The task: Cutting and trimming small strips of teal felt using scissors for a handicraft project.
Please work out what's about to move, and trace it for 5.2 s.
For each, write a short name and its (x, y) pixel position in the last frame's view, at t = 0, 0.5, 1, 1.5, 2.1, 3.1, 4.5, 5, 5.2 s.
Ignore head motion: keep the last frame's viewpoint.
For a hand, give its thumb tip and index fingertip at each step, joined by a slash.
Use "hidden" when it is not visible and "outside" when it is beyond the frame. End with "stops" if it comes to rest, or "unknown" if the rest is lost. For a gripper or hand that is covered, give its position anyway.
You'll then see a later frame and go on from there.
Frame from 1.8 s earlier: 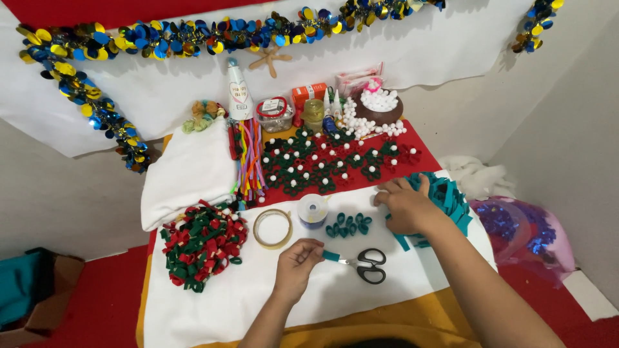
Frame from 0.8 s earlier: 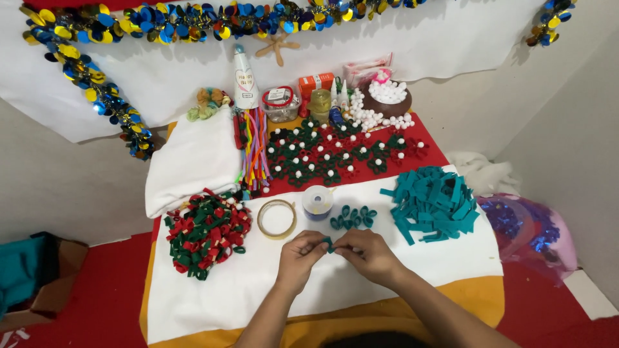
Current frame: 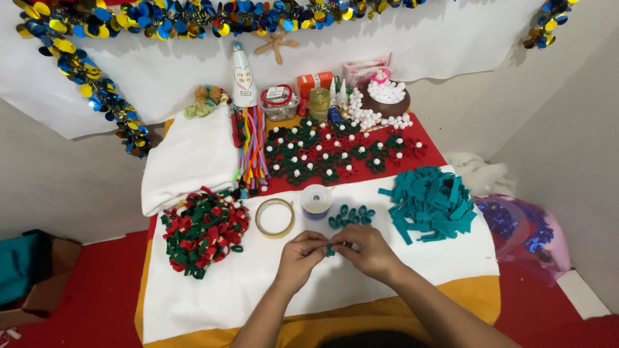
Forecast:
right hand: (334, 247)/(329, 244) (331, 248)/(326, 248) (335, 246)/(332, 243) (332, 243)/(334, 245) (332, 241)/(335, 245) (335, 247)/(334, 249) (317, 211)/(315, 211) (319, 207)/(318, 206) (323, 208)/(320, 211)

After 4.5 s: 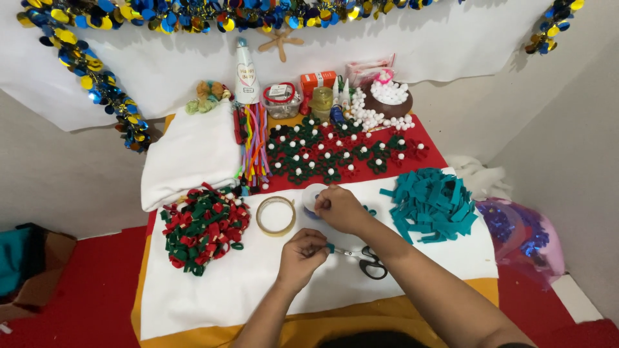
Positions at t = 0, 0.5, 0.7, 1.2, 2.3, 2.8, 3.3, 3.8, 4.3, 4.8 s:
right hand: (319, 211)/(318, 210) (322, 207)/(321, 206) (325, 208)/(322, 210) (322, 204)/(325, 204) (321, 209)/(322, 204) (330, 206)/(327, 211) (335, 235)/(336, 239) (331, 241)/(331, 241) (332, 242)/(334, 240) (342, 233)/(333, 233)

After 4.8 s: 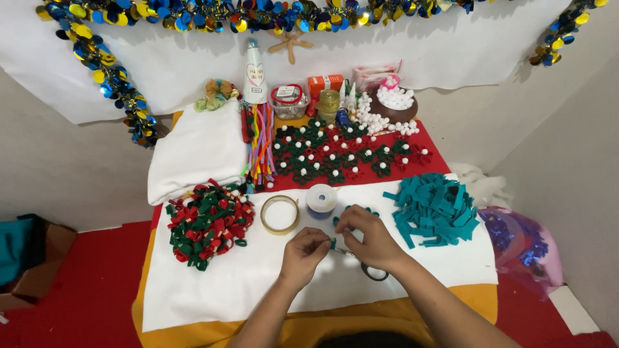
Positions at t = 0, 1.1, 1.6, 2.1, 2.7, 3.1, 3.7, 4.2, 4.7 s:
small teal felt strip: (333, 244) (333, 242) (331, 236) (324, 233) (325, 235) (325, 237) (328, 240) stops
left hand: (329, 243)/(331, 243) (332, 243)/(333, 238) (337, 249)/(329, 232) (328, 240)/(328, 231) (326, 239)/(332, 234) (329, 244)/(330, 238) (334, 247)/(332, 242) stops
right hand: (345, 233)/(337, 232) (335, 239)/(336, 241) (337, 232)/(339, 235) (342, 231)/(336, 228) (332, 242)/(327, 239) (342, 237)/(329, 235) stops

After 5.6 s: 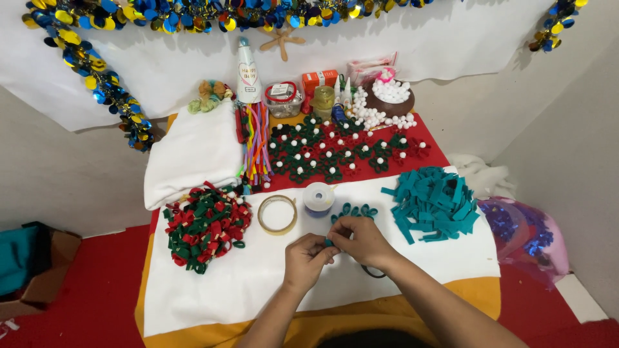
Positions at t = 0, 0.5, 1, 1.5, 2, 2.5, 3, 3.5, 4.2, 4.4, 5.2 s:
small teal felt strip: (328, 243) (328, 241) (325, 238) (333, 235) (357, 199) (356, 202) stops
black-handled scissors: (371, 270) (371, 270) (371, 270) (371, 270) (371, 270) (371, 270) (371, 270) (374, 255) (373, 254) (369, 259) (367, 256)
roll of yellowish tape: (278, 214) (278, 214) (278, 214) (278, 214) (278, 214) (278, 214) (278, 214) (278, 214) (278, 214) (278, 214) (298, 242)
left hand: (337, 249)/(331, 247) (336, 247)/(329, 246) (333, 245)/(328, 245) (344, 262)/(331, 245) (338, 253)/(331, 244) (337, 250)/(331, 243) (321, 243)/(330, 245) (320, 251)/(328, 249) (331, 247)/(330, 250) (333, 251)/(329, 255) (303, 249)/(298, 232)
right hand: (331, 236)/(331, 241) (336, 226)/(331, 233) (342, 241)/(327, 240) (334, 240)/(338, 237) (364, 198)/(358, 196) (366, 199)/(358, 203) (371, 200)/(369, 199) (376, 265)/(377, 246) (377, 268)/(386, 261) (378, 269)/(384, 262) (350, 250)/(360, 228)

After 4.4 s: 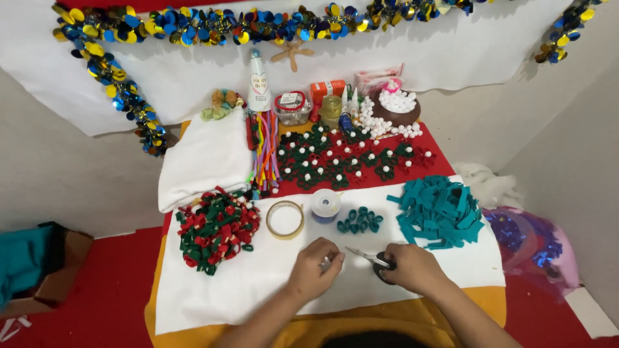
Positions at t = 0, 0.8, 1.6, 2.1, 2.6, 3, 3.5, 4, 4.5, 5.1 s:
black-handled scissors: (376, 260) (379, 245) (329, 244) (345, 241) (362, 234) (381, 229) (400, 256) (372, 285) stops
roll of yellowish tape: (284, 219) (306, 245) (319, 263) (324, 261) (328, 251) (328, 250) (311, 239) (335, 255) stops
short piece of yellowish tape: hidden hidden hidden hidden hidden (349, 236) (327, 228) (348, 247) stops
left hand: (340, 255)/(337, 259) (311, 253)/(306, 236) (324, 277)/(316, 243) (334, 267)/(325, 236) (339, 254)/(332, 232) (340, 254)/(326, 237) (327, 246)/(304, 240) (355, 271)/(318, 263) stops
right hand: (384, 274)/(391, 268) (357, 254)/(366, 233) (323, 251)/(325, 232) (332, 244)/(339, 230) (346, 236)/(354, 220) (357, 231)/(372, 216) (372, 255)/(381, 248) (350, 280)/(356, 297) (349, 274)/(357, 297) (350, 273)/(360, 296)

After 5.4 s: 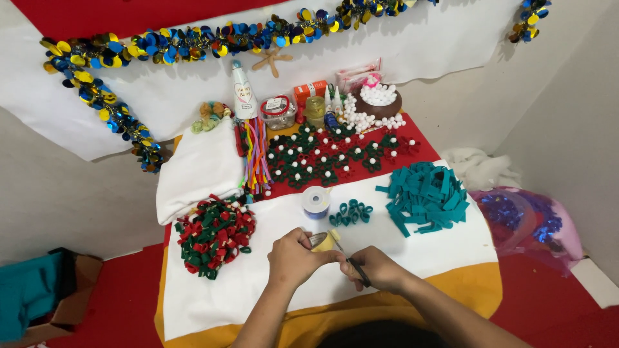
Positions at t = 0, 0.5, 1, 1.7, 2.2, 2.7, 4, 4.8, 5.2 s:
roll of yellowish tape: (320, 242) (320, 243) (298, 236) (276, 235) stops
short piece of yellowish tape: (334, 234) (334, 234) (336, 235) (330, 247) (327, 252) (324, 252) (329, 246) (338, 251) (338, 246)
left hand: (344, 254)/(307, 253) (343, 255)/(307, 254) (324, 245)/(292, 244) (316, 249)/(332, 242) (316, 238)/(315, 248) (321, 243)/(318, 248) (325, 245)/(329, 242) (332, 247)/(330, 242) (337, 250)/(335, 252)
right hand: (336, 261)/(354, 283) (338, 265)/(355, 281) (342, 263)/(355, 276) (341, 282)/(365, 274) (338, 287)/(364, 267) (343, 284)/(362, 258) (348, 239)/(347, 244) (342, 245)/(344, 245) (343, 241)/(344, 242)

